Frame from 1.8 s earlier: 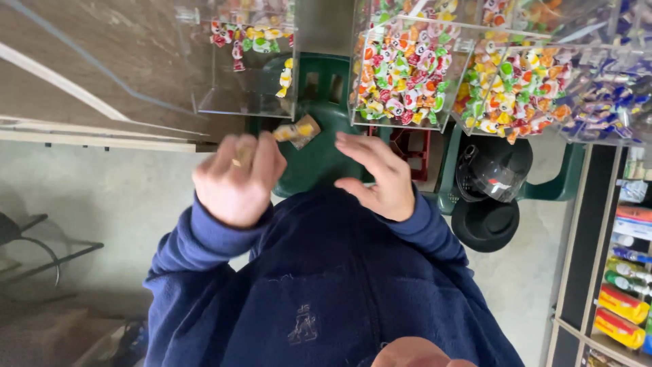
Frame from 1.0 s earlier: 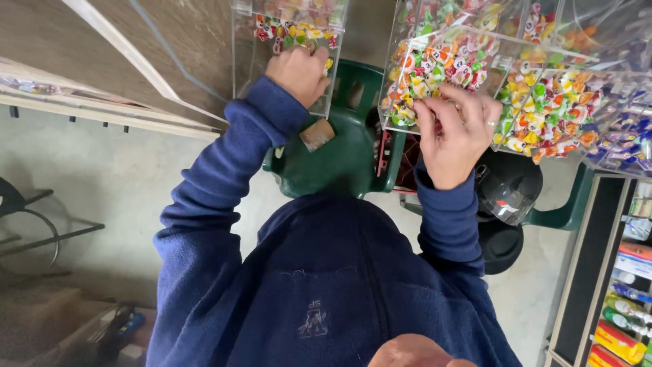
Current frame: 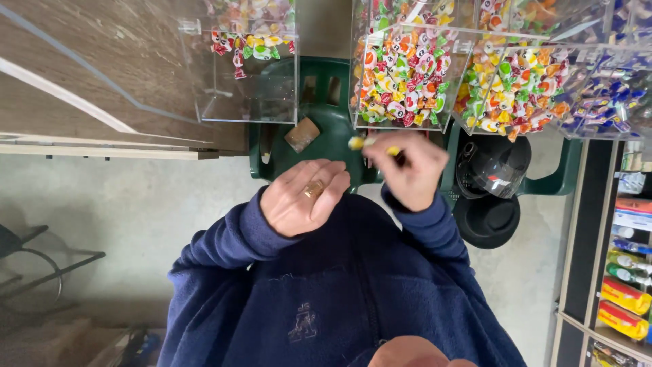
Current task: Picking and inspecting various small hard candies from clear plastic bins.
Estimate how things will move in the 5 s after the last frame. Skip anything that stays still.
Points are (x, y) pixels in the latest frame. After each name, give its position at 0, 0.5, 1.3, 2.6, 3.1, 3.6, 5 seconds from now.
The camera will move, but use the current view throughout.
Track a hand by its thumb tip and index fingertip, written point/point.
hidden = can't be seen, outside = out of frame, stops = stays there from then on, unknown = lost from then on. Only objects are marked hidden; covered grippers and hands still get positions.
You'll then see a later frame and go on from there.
green wrapped candy: (262, 52) (262, 52) (240, 68) (372, 52) hidden hidden hidden
red wrapped candy: (238, 63) hidden hidden hidden (331, 145) (434, 61) hidden
left hand: (332, 191)/(340, 175) (225, 69)/(225, 68) (236, 74)/(232, 38) (232, 58)/(232, 43) (309, 155)/(319, 139) (315, 162)/(310, 144) (277, 84)/(269, 34)
right hand: (374, 142)/(383, 137) (394, 70)/(395, 64) (356, 157)/(363, 152) (380, 75)/(378, 62) (329, 165)/(339, 134) (423, 68)/(437, 71) (364, 141)/(375, 128)

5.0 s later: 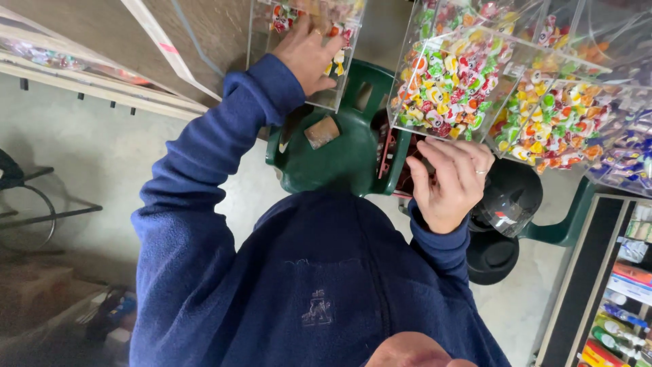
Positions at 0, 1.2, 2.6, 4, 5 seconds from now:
yellow wrapped candy: hidden (345, 74) (351, 119) hidden hidden
left hand: (332, 80)/(341, 31) (374, 180)/(375, 159) (332, 117)/(335, 113) (291, 47)/(293, 38) (370, 175)/(380, 148)
right hand: (409, 155)/(424, 145) (393, 176)/(399, 166) (360, 159)/(375, 133) (467, 120)/(476, 110) (408, 162)/(419, 153)

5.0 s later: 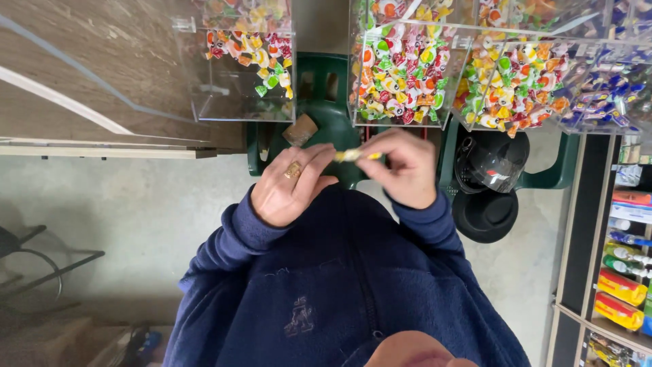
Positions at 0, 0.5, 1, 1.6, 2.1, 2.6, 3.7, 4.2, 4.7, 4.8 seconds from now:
yellow wrapped candy: (354, 155) (364, 80) hidden hidden hidden hidden hidden hidden hidden hidden
green wrapped candy: (270, 83) (270, 83) (298, 125) (336, 181) (413, 91) hidden hidden hidden hidden hidden
orange wrapped candy: hidden hidden hidden hidden hidden hidden (446, 80) (436, 46) (441, 48) (441, 48)
left hand: (328, 178)/(328, 150) (262, 101)/(258, 93) (261, 76)/(259, 62) (321, 197)/(322, 187) (261, 94)/(256, 71) (235, 61)/(234, 45) (299, 159)/(301, 140) (248, 64)/(249, 61) (255, 83)/(254, 74) (286, 128)/(289, 115)
right hand: (364, 155)/(372, 143) (359, 92)/(378, 81) (382, 120)/(405, 117) (331, 188)/(336, 166) (409, 100)/(429, 93) (407, 91)/(429, 77) (439, 91)/(448, 89) (431, 78)/(434, 64) (378, 145)/(385, 140) (351, 163)/(358, 151)

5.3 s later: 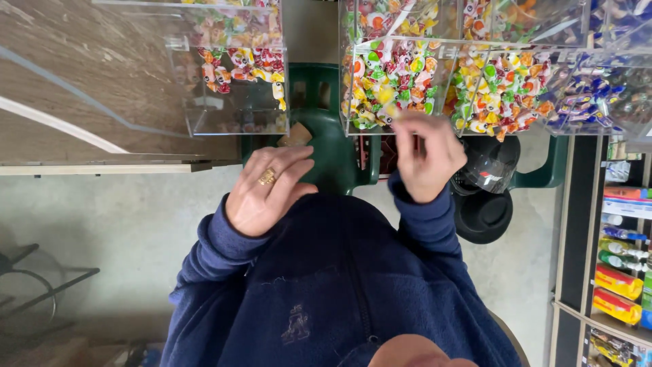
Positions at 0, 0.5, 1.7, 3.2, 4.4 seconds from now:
yellow wrapped candy: (387, 100) (413, 52) hidden hidden hidden
yellow wrapped candy: hidden hidden (251, 106) (323, 154) hidden
left hand: (313, 192)/(307, 163) (250, 87)/(250, 79) (292, 158)/(289, 141) (297, 181)/(299, 153) (272, 136)/(272, 133)
right hand: (395, 122)/(401, 123) (415, 77)/(417, 70) (383, 84)/(397, 85) (338, 154)/(343, 146) (340, 161)/(344, 138)

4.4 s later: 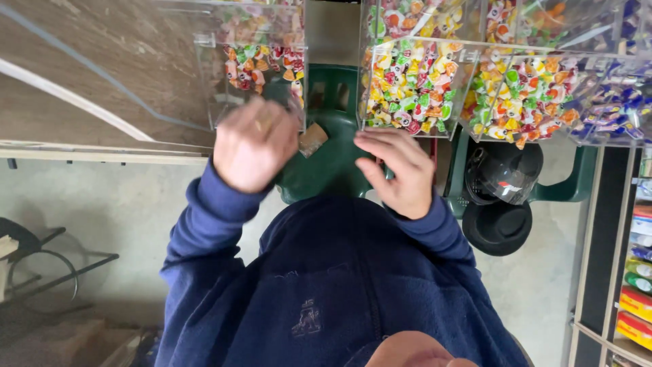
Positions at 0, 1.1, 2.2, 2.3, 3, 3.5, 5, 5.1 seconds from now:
red wrapped candy: (294, 100) (415, 62) hidden hidden hidden hidden hidden hidden
left hand: (292, 133)/(293, 130) (249, 109)/(251, 100) (321, 196)/(322, 190) (320, 189)/(320, 182) (246, 82)/(245, 73) (250, 74)/(251, 62) (276, 157)/(278, 147) (247, 107)/(250, 94)
right hand: (357, 160)/(363, 138) (411, 73)/(417, 69) (343, 197)/(346, 183) (353, 185)/(360, 174) (394, 75)/(386, 56) (399, 151)/(403, 135) (413, 74)/(403, 61) (409, 88)/(403, 76)

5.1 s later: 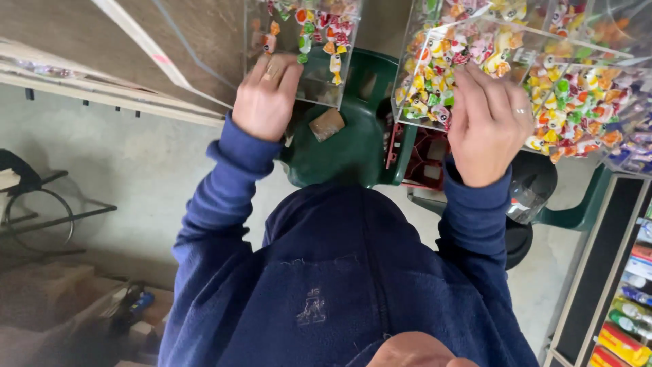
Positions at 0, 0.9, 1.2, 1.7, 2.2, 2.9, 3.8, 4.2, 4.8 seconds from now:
orange wrapped candy: (270, 40) (347, 131) (378, 169) (486, 101) (452, 29) hidden hidden hidden hidden
green wrapped candy: (305, 44) (305, 44) (305, 44) (305, 44) (325, 74) (368, 136) hidden hidden hidden
yellow wrapped candy: (335, 65) (335, 65) (335, 65) (335, 65) (335, 65) (335, 65) (335, 65) (333, 77) (379, 175)
left hand: (291, 81)/(298, 69) (291, 46)/(298, 33) (359, 161)/(366, 158) (354, 171)/(359, 153) (306, 48)/(304, 38) (346, 139)/(358, 122) (335, 60)/(335, 56) (323, 66)/(331, 62) (343, 183)/(361, 169)
right hand: (464, 89)/(461, 76) (397, 176)/(402, 169) (373, 186)/(390, 153) (471, 117)/(480, 113) (458, 68)/(452, 48) (394, 167)/(399, 145) (465, 75)/(463, 59) (455, 128)/(458, 115) (375, 182)/(384, 160)

